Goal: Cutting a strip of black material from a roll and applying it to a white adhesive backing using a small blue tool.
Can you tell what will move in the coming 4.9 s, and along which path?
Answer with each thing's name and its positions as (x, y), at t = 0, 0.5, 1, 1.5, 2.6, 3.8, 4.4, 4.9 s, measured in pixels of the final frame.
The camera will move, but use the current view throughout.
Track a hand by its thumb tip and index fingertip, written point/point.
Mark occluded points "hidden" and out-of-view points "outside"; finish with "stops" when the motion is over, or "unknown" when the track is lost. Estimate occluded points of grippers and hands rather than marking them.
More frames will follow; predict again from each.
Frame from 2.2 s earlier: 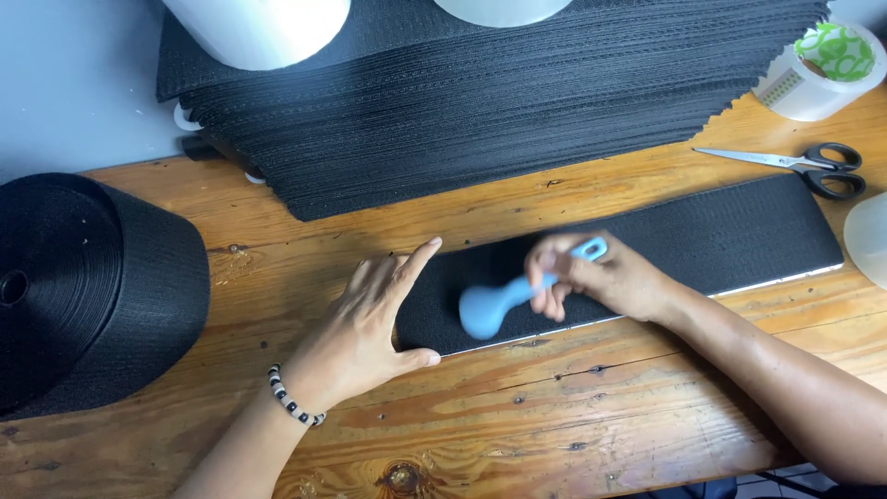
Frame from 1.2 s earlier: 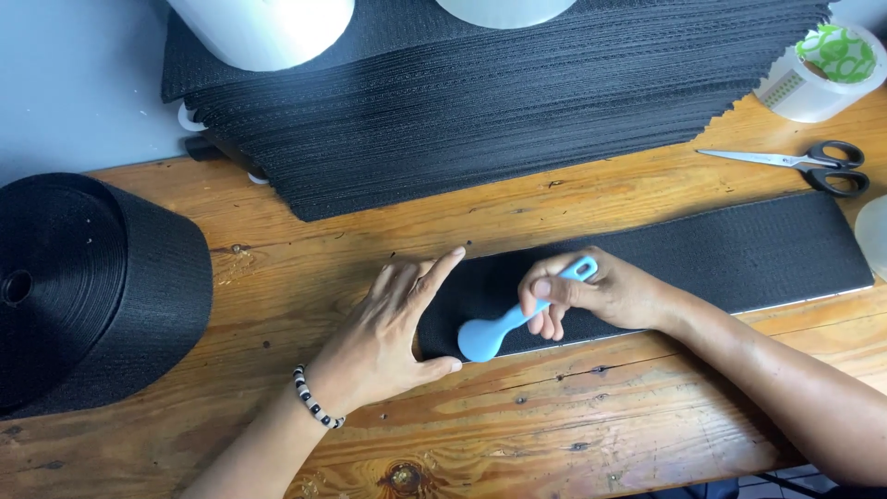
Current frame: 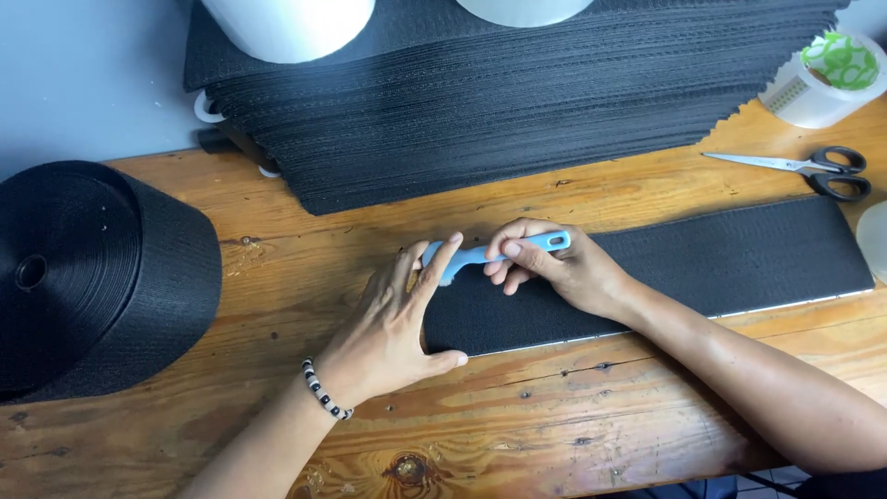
small blue brush: (485, 254) (479, 300) (484, 311) (511, 290) (522, 230) (553, 215) (551, 270) (530, 261)
black strip with rounded corners: (651, 274) (650, 275) (652, 274) (648, 274) (543, 268) (541, 276) (520, 281) (502, 296)
left hand: (462, 362)/(456, 239) (462, 365)/(453, 240) (461, 363)/(452, 237) (460, 361)/(452, 244) (371, 348)/(365, 250) (431, 351)/(421, 249) (414, 357)/(407, 252) (447, 363)/(429, 248)
right hand: (507, 247)/(489, 258) (494, 281)/(479, 305) (496, 287)/(483, 315) (523, 261)/(515, 292) (544, 208)/(527, 231) (576, 183)/(559, 210) (567, 238)/(559, 261) (544, 231)/(536, 258)

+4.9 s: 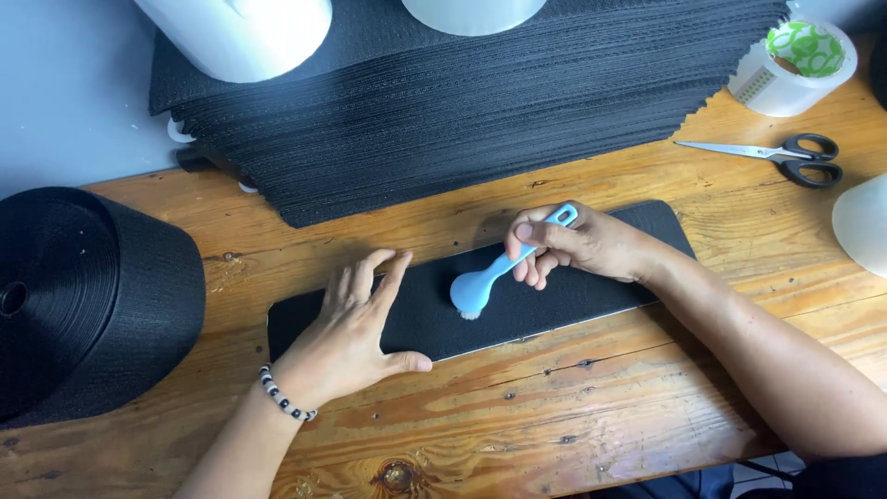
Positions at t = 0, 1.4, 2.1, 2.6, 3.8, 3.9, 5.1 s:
small blue brush: (506, 262) (606, 247) (679, 172) (699, 202) (688, 211) (722, 200) (676, 268)
black strip with rounded corners: (482, 298) (449, 290) (447, 291) (448, 288) (477, 290) (477, 278) (437, 292)
left hand: (432, 367)/(408, 254) (387, 363)/(373, 263) (383, 362)/(371, 263) (383, 362)/(369, 262) (382, 312)/(379, 244) (368, 298)/(355, 265) (437, 348)/(434, 270)
right hand: (518, 231)/(512, 259) (622, 212)/(616, 242) (709, 133)/(687, 164) (629, 207)/(624, 209) (601, 245)/(604, 215) (617, 241)/(624, 217) (591, 311)/(593, 297)

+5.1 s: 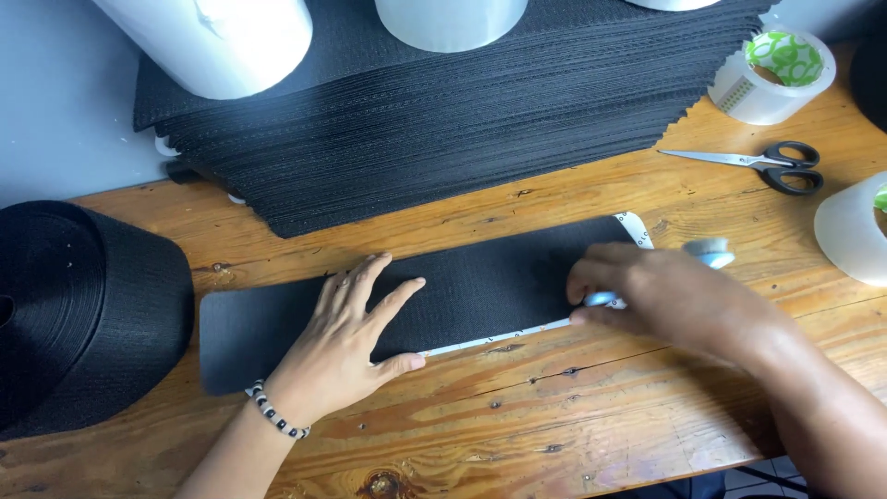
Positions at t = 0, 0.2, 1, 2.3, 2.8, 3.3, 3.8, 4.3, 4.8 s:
small blue brush: (658, 277) (725, 235) (601, 259) (663, 244) (675, 233) (678, 235) (684, 220) (669, 194) (686, 180)
black strip with rounded corners: (423, 302) (426, 304) (375, 320) (390, 323) (385, 322) (388, 318) (387, 320) (396, 311) (398, 310)
white printed backing strip: (464, 345) (464, 345) (464, 345) (464, 345) (464, 345) (464, 345) (464, 345) (464, 345) (346, 354)
left hand: (423, 358)/(420, 280) (412, 361)/(411, 284) (519, 348)/(522, 274) (553, 344)/(556, 274) (550, 343)/(556, 276) (551, 343)/(560, 273) (554, 339)/(562, 271) (562, 336)/(567, 269) (564, 337)/(574, 267)
right hand: (575, 320)/(578, 306) (622, 261)/(633, 235) (590, 288)/(586, 239) (600, 278)/(581, 216) (608, 248)/(590, 224) (598, 272)/(597, 248) (617, 225)/(603, 223) (705, 122)/(667, 184) (732, 109)/(681, 170)

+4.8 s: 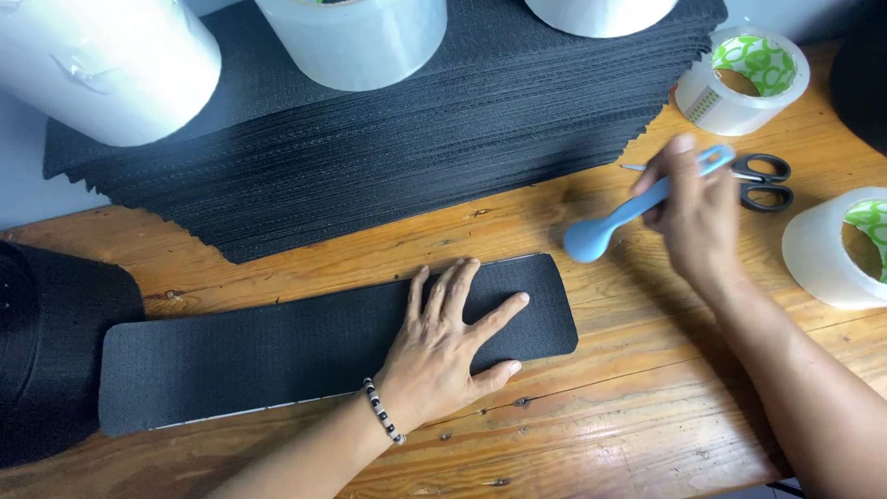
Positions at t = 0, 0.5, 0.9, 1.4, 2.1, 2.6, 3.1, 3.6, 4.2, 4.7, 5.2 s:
small blue brush: (640, 205) (596, 230) (585, 241) (596, 219) (590, 260) (586, 238) (573, 229) (572, 286) (580, 270) (585, 221) (592, 203)
black strip with rounded corners: (344, 342) (340, 344) (341, 341) (340, 339) (341, 343) (344, 344) (357, 341) (379, 334) (391, 336) (399, 336) (410, 335)
white printed backing strip: (263, 408) (263, 407) (263, 406) (262, 406) hidden hidden hidden hidden (348, 288) stops
left hand: (516, 366)/(525, 295) (514, 367)/(520, 295) (515, 368)/(510, 292) (497, 365)/(494, 294) (491, 367)/(498, 297) (490, 364)/(501, 293) (497, 360)/(485, 285) (491, 364)/(490, 291) (482, 367)/(498, 293) (492, 365)/(498, 288) (492, 368)/(492, 286)
right hand: (684, 134)/(637, 193) (621, 168)/(599, 217) (597, 189)/(584, 228) (614, 171)/(602, 205) (585, 217)/(584, 250) (593, 199)/(587, 225) (590, 207)/(571, 218) (578, 269)/(570, 283) (586, 247)/(575, 263) (596, 197)/(583, 213) (606, 182)/(590, 197)

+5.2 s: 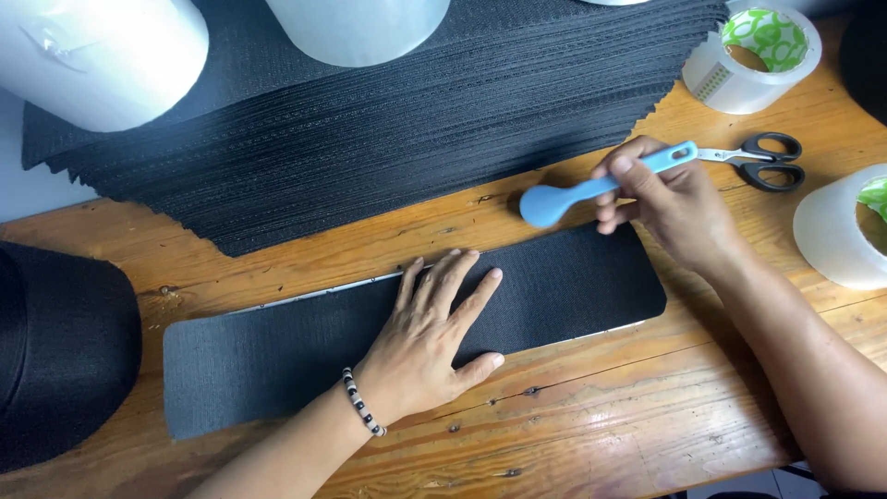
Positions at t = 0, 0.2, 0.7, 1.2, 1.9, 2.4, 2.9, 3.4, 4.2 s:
small blue brush: (601, 186) (591, 272) (602, 265) (559, 273) (570, 254) (559, 287) (549, 285) (542, 250) (573, 277)
black strip with rounded corners: (416, 327) (413, 328) (417, 326) (417, 327) (425, 323) (434, 324) (434, 323) (438, 321) (467, 312)
white printed backing strip: (353, 284) (353, 283) (351, 284) hidden hidden hidden (561, 348) (570, 342) (591, 338)
left hand: (501, 358)/(499, 274) (504, 357)/(501, 273) (505, 356)/(501, 275) (505, 358)/(503, 275) (516, 367)/(482, 249) (504, 361)/(492, 253) (515, 367)/(489, 254) (521, 367)/(493, 252) (453, 371)/(431, 266)
right hand: (617, 163)/(599, 180) (588, 246)/(580, 270) (634, 247)/(606, 264) (567, 245)/(558, 267) (574, 223)/(563, 247) (555, 258)/(550, 283) (550, 255)/(544, 280) (552, 220)/(536, 241) (569, 237)/(567, 262)

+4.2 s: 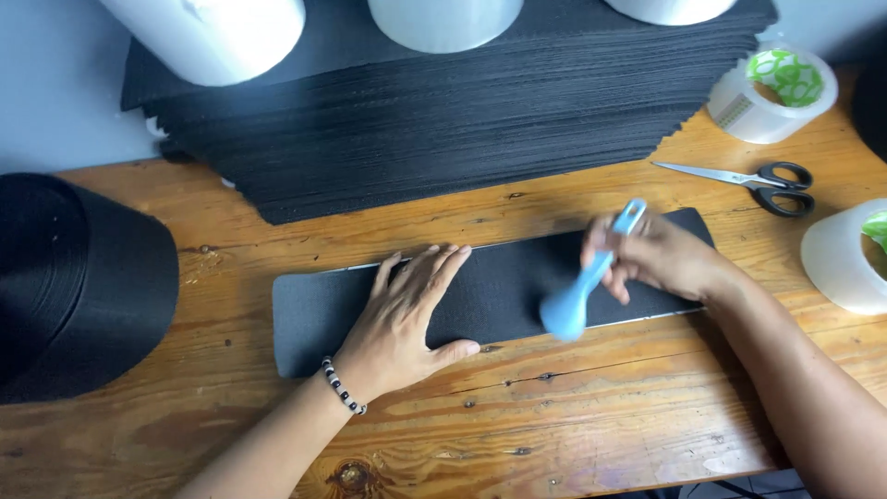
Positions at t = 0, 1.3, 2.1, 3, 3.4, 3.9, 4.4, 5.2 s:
small blue brush: (593, 273) (585, 242) (591, 214) (559, 229) (566, 226) (562, 221) (559, 232) (526, 232)
black strip with rounded corners: (495, 292) (502, 292) (558, 288) (562, 292) (578, 286) (580, 283) (584, 283) (609, 265)
white printed backing strip: (610, 324) (583, 328) (604, 332) (608, 333) (606, 331) (592, 331) (590, 331) (599, 318)
left hand: (475, 347)/(466, 246) (482, 348)/(466, 253) (523, 348)/(509, 242) (539, 360)/(507, 231) (434, 366)/(420, 263) (435, 361)/(422, 263) (439, 362)/(424, 266) (466, 347)/(446, 254)
right hand: (594, 235)/(589, 258) (599, 210)/(582, 233) (608, 186)/(588, 201) (574, 207)/(555, 219) (584, 199)/(563, 212) (580, 199)/(561, 211) (576, 207)/(556, 221) (541, 202)/(524, 220)

